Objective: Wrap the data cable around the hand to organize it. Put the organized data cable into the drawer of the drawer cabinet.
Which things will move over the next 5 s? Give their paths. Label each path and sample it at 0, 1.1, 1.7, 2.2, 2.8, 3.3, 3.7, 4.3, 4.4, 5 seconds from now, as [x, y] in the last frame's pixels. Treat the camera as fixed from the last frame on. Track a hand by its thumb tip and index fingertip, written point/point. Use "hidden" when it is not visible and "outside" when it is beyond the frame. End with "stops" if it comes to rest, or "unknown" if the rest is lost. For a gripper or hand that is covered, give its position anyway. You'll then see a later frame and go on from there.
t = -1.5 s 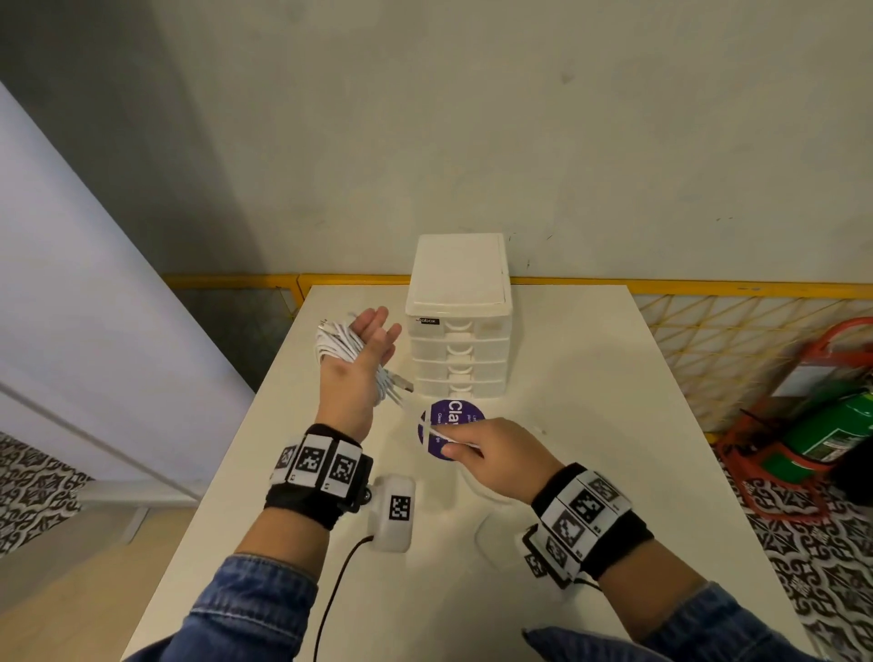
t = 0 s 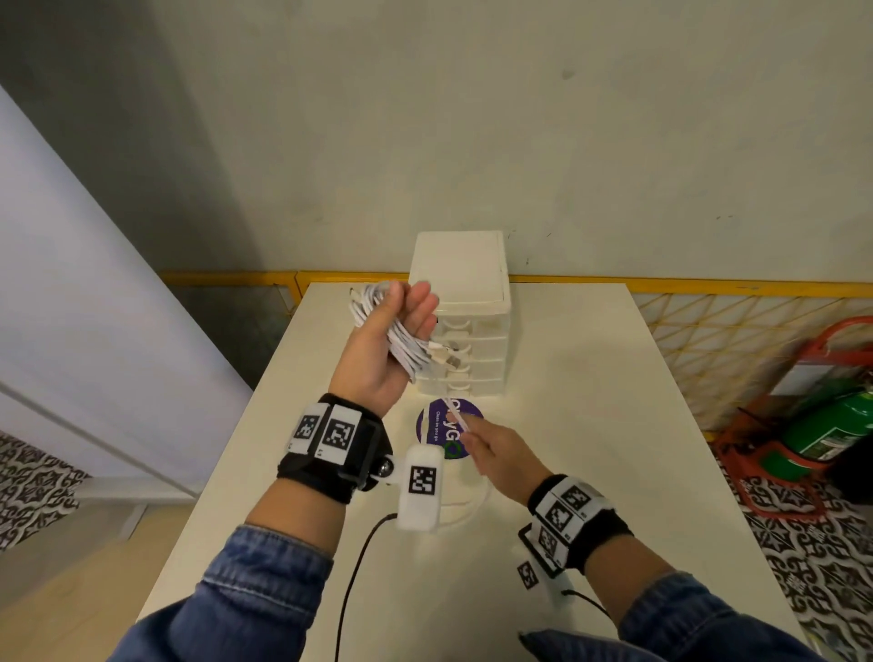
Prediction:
white data cable: [391, 332] [460, 426] [430, 387] [439, 384] [458, 377] [453, 391] [456, 415] [453, 376] [460, 373] [513, 378]
left hand: [396, 284]/[415, 287] [489, 390]/[512, 423] [429, 351]/[415, 385] [449, 368]/[432, 409] [467, 360]/[481, 379] [459, 374]/[456, 400] [463, 361]/[462, 381] [430, 335]/[436, 351] [437, 336]/[445, 349] [484, 368]/[496, 361]
right hand: [464, 433]/[448, 415] [470, 380]/[467, 380] [467, 392]/[446, 388] [488, 356]/[425, 383] [491, 353]/[465, 366] [480, 361]/[454, 374] [461, 378]/[455, 391] [508, 356]/[476, 352] [507, 349]/[479, 348] [519, 326]/[520, 348]

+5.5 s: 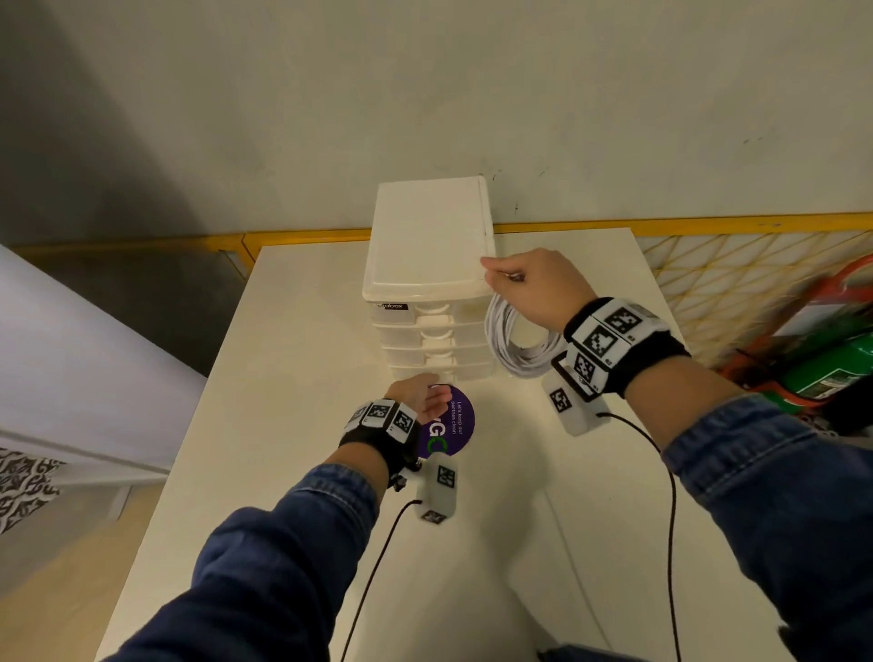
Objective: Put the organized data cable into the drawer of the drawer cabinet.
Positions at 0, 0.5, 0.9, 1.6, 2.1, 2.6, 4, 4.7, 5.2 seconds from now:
white data cable: [524, 332] [520, 340] [519, 340] [513, 341] [503, 345] [438, 410] [446, 401] [446, 403] [433, 405]
translucent white plastic drawer: [441, 373] [440, 373] [439, 373] [440, 408] stops
left hand: [438, 381]/[445, 385] [441, 375]/[450, 374] [441, 374]/[446, 377] [448, 452]/[446, 451] [447, 467]/[443, 467] [403, 388]/[400, 391] [459, 407]/[430, 369] [459, 404]/[427, 367] [418, 379]/[414, 368]
right hand: [492, 270]/[481, 258] [487, 276]/[481, 263] [488, 278]/[481, 263] [488, 275]/[482, 261] [500, 277]/[496, 299] [457, 351]/[451, 378] [478, 411]/[466, 381] [464, 418]/[461, 383] [438, 475]/[456, 390]

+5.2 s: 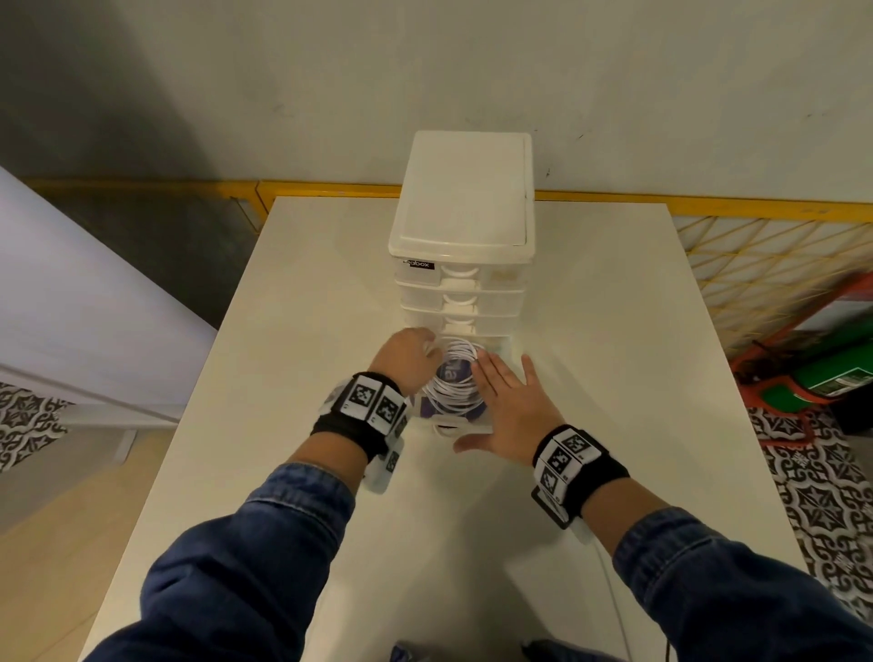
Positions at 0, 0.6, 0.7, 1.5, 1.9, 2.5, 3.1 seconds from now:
translucent white plastic drawer: [458, 382] [458, 378] [458, 375] [458, 367] [460, 366] [463, 344] [461, 338]
left hand: [438, 346]/[433, 334] [425, 228]/[404, 224] [425, 228]/[405, 225] stops
right hand: [453, 444]/[476, 360] [459, 429]/[475, 355] [459, 422]/[475, 349] [460, 403]/[475, 339] [492, 414]/[479, 370] [485, 356]/[491, 344] [472, 344]/[503, 318]

